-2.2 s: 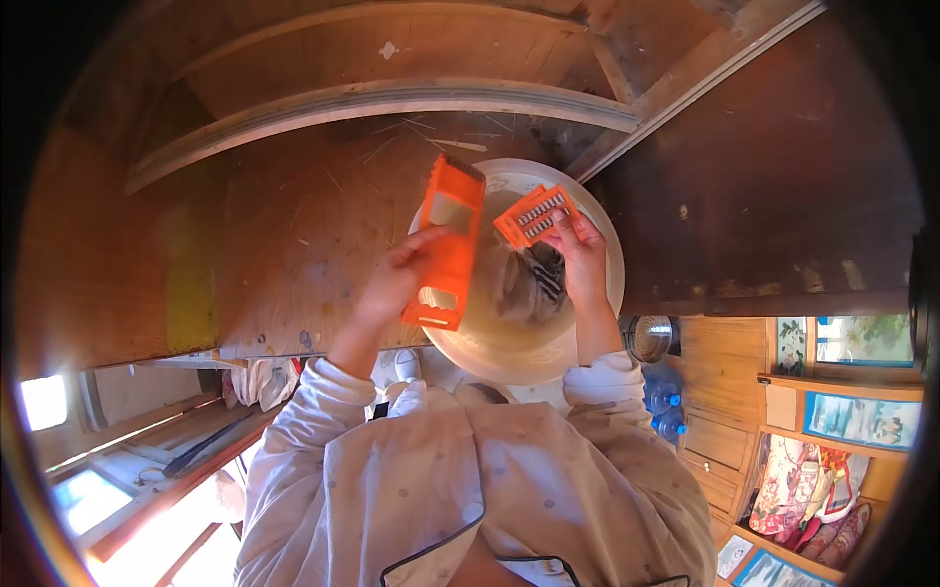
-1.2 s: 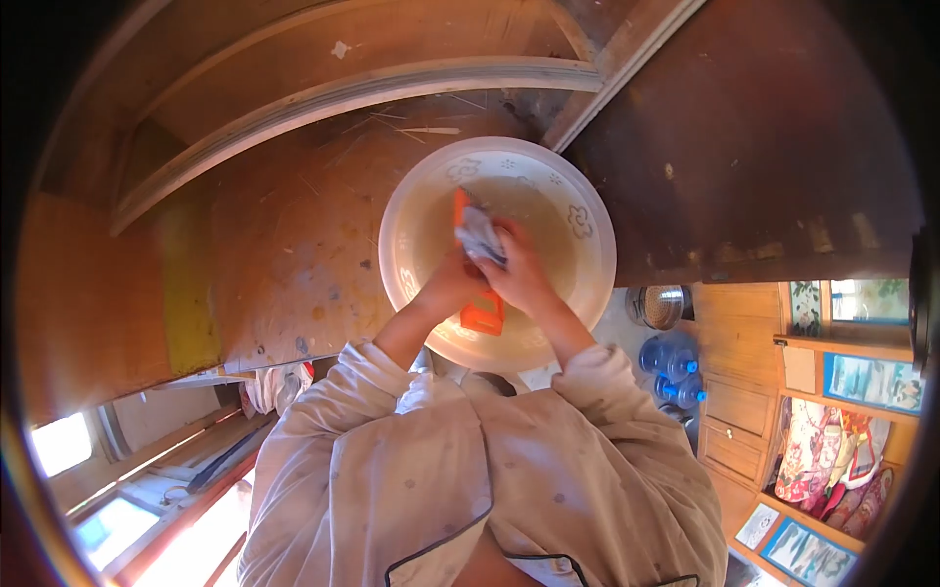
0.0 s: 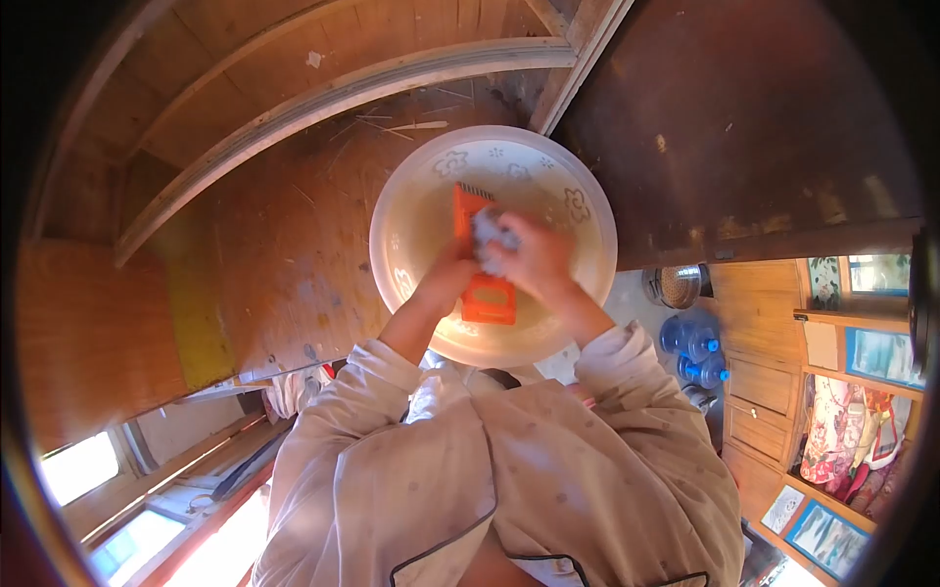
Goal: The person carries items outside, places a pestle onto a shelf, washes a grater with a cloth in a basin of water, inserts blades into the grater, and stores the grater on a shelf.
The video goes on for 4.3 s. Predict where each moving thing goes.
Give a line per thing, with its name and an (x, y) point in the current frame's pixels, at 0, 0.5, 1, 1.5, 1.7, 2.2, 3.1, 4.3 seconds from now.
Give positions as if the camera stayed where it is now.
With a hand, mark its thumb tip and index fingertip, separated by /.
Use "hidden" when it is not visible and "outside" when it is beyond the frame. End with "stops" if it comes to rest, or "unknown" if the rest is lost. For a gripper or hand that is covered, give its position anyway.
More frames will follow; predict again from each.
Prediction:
orange grater body: (482, 257) (470, 258) (501, 252) (542, 259) (525, 220) stops
orange fine-toothed blade insert: (470, 243) (471, 242) (478, 252) (484, 255) (468, 253) (465, 255) (472, 241) (451, 236)
striped gray dishcloth: (492, 238) (521, 238) (539, 270) (520, 251) (521, 240) (488, 244) (516, 255) (480, 251)
left hand: (486, 264)/(492, 242) (472, 261)/(474, 248) (469, 247)/(473, 236) (493, 264)/(499, 244) (473, 260)/(477, 243) (461, 218)/(487, 219) (457, 220)/(479, 213) (460, 218)/(475, 216)
right hand: (490, 246)/(501, 223) (527, 248)/(530, 229) (532, 244)/(532, 219) (513, 222)/(516, 202) (530, 223)/(537, 206) (495, 252)/(490, 231) (515, 231)/(514, 222) (474, 231)/(482, 223)

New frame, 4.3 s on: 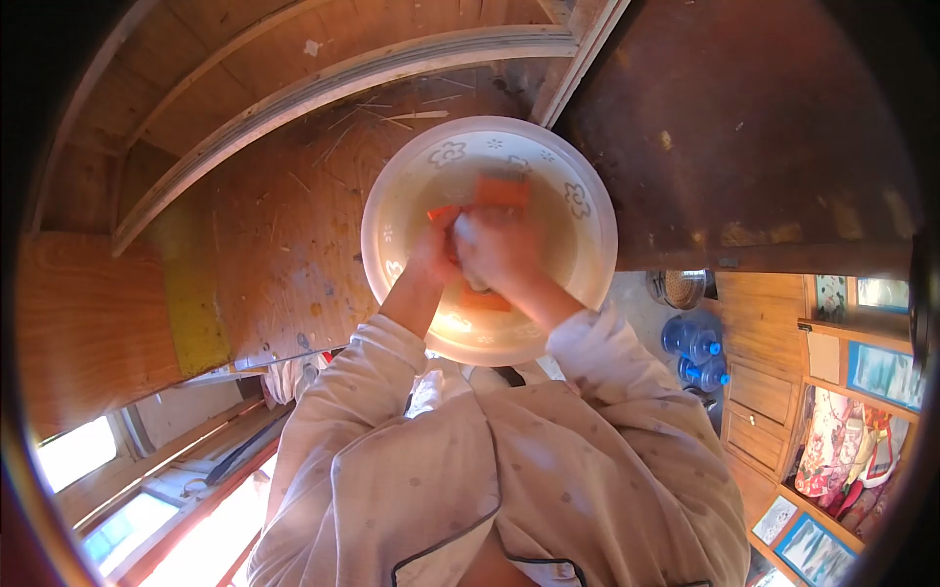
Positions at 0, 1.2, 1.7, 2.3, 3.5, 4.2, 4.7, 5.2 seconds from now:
orange grater body: (496, 205) (496, 205) (496, 205) (496, 205) (496, 205) (496, 205) (464, 237) (470, 194)
orange fine-toothed blade insert: (445, 229) (425, 228) (465, 220) (462, 236) hidden (428, 244) (452, 249) (453, 221)
striped gray dishcloth: (468, 247) (513, 268) (471, 236) (519, 256) (463, 241) (515, 245) (529, 268) (529, 268)
left hand: (454, 210)/(470, 209) (417, 197)/(442, 199) (447, 198)/(491, 207) (454, 211)/(464, 206) (454, 210)/(481, 206) (426, 223)/(439, 219) (449, 226)/(459, 223) (463, 222)/(464, 214)
right hand: (466, 225)/(475, 216) (523, 238)/(529, 226) (461, 244)/(472, 235) (527, 241)/(526, 211) (453, 252)/(465, 231) (522, 239)/(531, 200) (474, 223)/(492, 212) (541, 195)/(523, 194)

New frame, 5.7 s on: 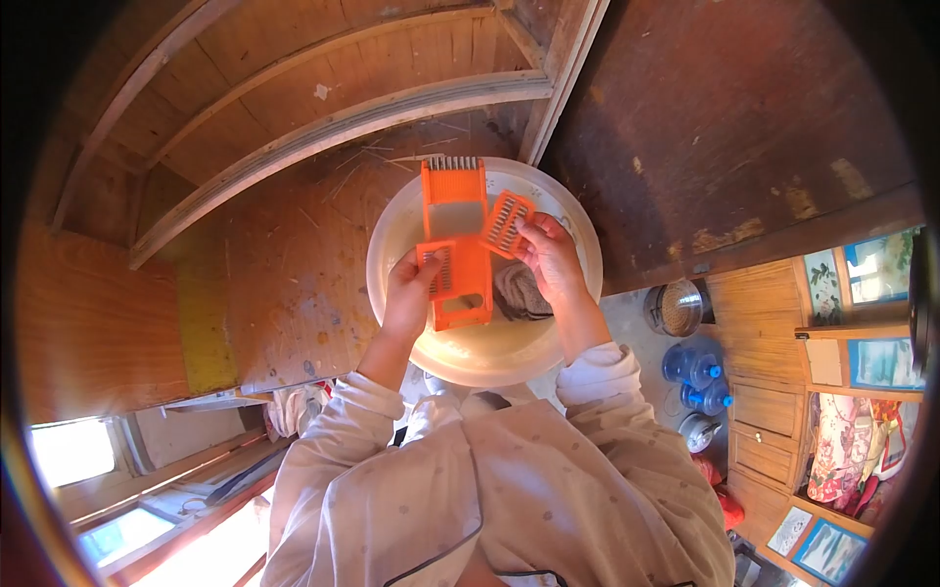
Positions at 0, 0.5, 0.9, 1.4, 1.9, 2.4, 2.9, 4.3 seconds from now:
orange grater body: (458, 242) (453, 245) (453, 247) (457, 241) (449, 232) (450, 225) (461, 229) (449, 231)
orange coarse-toothed blade insert: (507, 223) (493, 218) (489, 224) (493, 223) (486, 219) (482, 222) (492, 230) (482, 220)
orange fine-toothed blade insert: (438, 269) (446, 275) (452, 275) (456, 274) (453, 270) (454, 267) (458, 269) (462, 271)
left hand: (438, 255)/(445, 246) (446, 260)/(455, 254) (451, 260)/(462, 252) (454, 258)/(465, 252) (454, 254)/(463, 249) (454, 252)/(463, 246) (459, 252)/(468, 247) (461, 258)/(470, 248)
right hand: (523, 221)/(519, 213) (511, 220)/(512, 209) (507, 224)/(507, 221) (520, 217)/(518, 218) (511, 215)/(513, 210) (506, 220)/(511, 211) (507, 219)/(502, 202) (494, 230)/(503, 193)

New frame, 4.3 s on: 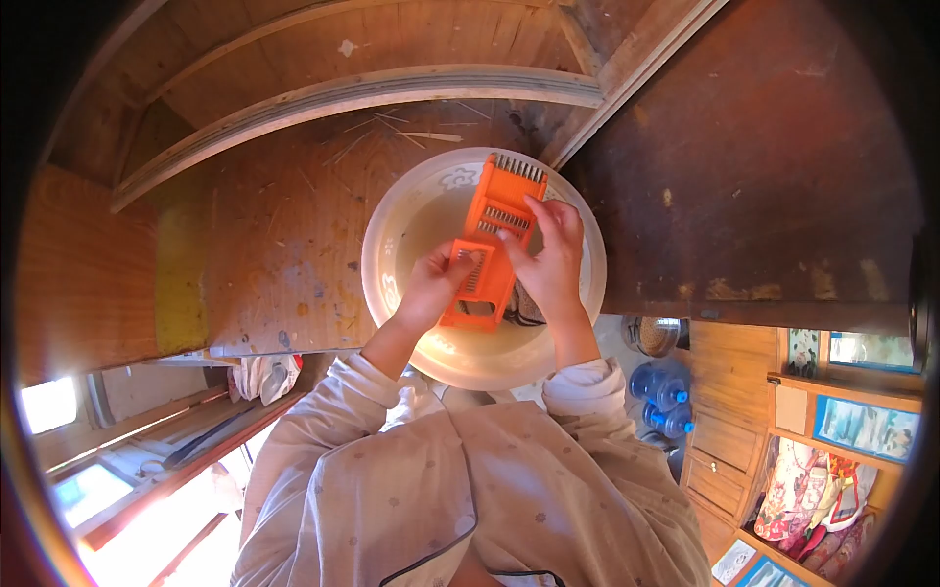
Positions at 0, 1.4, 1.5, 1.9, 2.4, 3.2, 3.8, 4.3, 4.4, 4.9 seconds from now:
orange grater body: (495, 244) (490, 244) (489, 244) (488, 243) (496, 250) (504, 252) (516, 245) (515, 238) (524, 241) (501, 244)
orange coarse-toothed blade insert: (504, 222) (498, 224) (494, 224) (490, 225) (499, 232) (506, 230) (522, 222) (531, 211) (536, 214) (505, 225)
left hand: (472, 257)/(482, 247) (465, 255)/(476, 247) (464, 254)/(475, 246) (460, 252)/(472, 244) (467, 258)/(478, 249) (476, 256)/(484, 248) (455, 237)/(465, 233) (462, 267)/(473, 265) (451, 257)/(463, 254) (494, 282)/(487, 255)
right hand: (513, 234)/(532, 199) (507, 228)/(505, 205) (505, 229)/(502, 205) (523, 223)/(551, 197) (516, 224)/(536, 197) (510, 241)/(514, 218) (539, 228)/(537, 213) (540, 224)/(539, 207) (541, 224)/(546, 206) (525, 231)/(526, 211)

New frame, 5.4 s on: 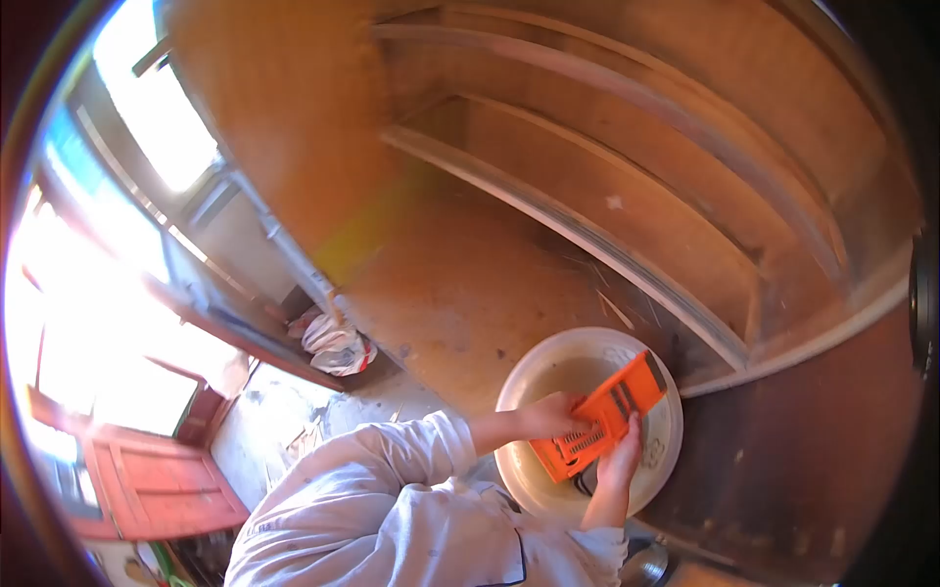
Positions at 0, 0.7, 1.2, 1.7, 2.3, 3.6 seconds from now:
orange grater body: (602, 414) (225, 318) (283, 268) (304, 265) (311, 256) hidden
orange coarse-toothed blade insert: (621, 399) (215, 299) (276, 257) (296, 253) (305, 247) hidden
orange fine-toothed blade insert: (579, 439) (227, 329) (292, 276) (313, 272) (324, 265) hidden
striped gray dishcloth: (586, 478) (586, 478) (586, 478) hidden hidden (589, 442)
left hand: (596, 429)/(592, 411) (218, 320)/(227, 319) (282, 265)/(280, 270) (304, 264)/(298, 269) (321, 253)/(302, 270) (555, 397)/(564, 392)
right hand: (638, 418)/(629, 403) (598, 409)/(610, 400) (542, 416)/(563, 406) (530, 432)/(553, 423) (529, 438)/(549, 431) (625, 417)/(616, 417)

